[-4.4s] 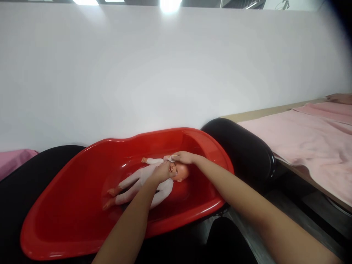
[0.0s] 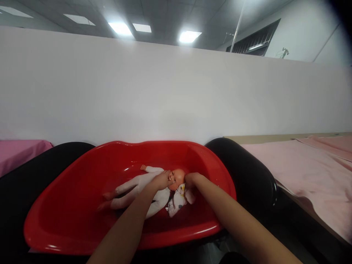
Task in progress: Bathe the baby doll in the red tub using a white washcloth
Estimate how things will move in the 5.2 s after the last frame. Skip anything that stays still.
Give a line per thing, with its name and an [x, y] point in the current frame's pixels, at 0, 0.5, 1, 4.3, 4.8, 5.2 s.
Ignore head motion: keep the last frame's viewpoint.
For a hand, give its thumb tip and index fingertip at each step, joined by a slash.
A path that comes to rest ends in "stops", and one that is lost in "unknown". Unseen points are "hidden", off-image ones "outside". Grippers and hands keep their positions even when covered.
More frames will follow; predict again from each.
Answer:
white patterned washcloth: [179, 200] [174, 200] [168, 184] [152, 175] [126, 183] [138, 178]
right hand: [187, 191]/[189, 190] [176, 185]/[180, 190] [180, 190]/[172, 170] [181, 192]/[178, 169] unknown

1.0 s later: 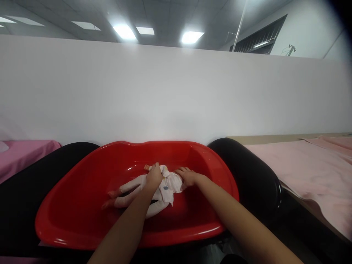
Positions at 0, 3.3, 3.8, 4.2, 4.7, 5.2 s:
white patterned washcloth: [169, 184] [154, 175] [129, 182] [140, 177] [155, 171] [140, 172]
left hand: [159, 172]/[159, 168] [163, 185]/[167, 175] [140, 183]/[138, 177] unknown

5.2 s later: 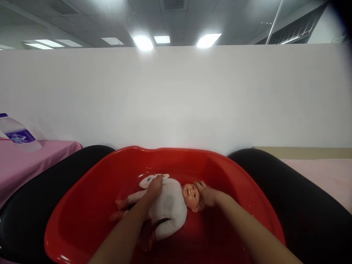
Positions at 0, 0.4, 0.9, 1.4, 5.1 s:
white patterned washcloth: [152, 180] [162, 190] [131, 190] [161, 189] [116, 197]
left hand: [161, 179]/[164, 175] [172, 205]/[179, 196] [137, 198]/[142, 187] [172, 203]/[174, 199] [130, 201]/[128, 197]
right hand: [198, 217]/[194, 183] [200, 216]/[194, 184] [200, 214]/[194, 183] [199, 214]/[194, 184] [198, 206]/[197, 187]

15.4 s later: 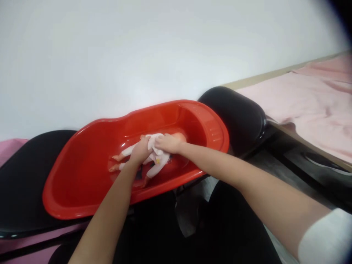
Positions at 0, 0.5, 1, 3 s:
baby doll with white body: [150, 151] [150, 151] [150, 151] [145, 145]
white patterned washcloth: [156, 145] [157, 151] [158, 157] [159, 147]
left hand: [153, 148]/[150, 138] [153, 155]/[153, 145] [152, 157]/[153, 146] [159, 152]/[158, 143]

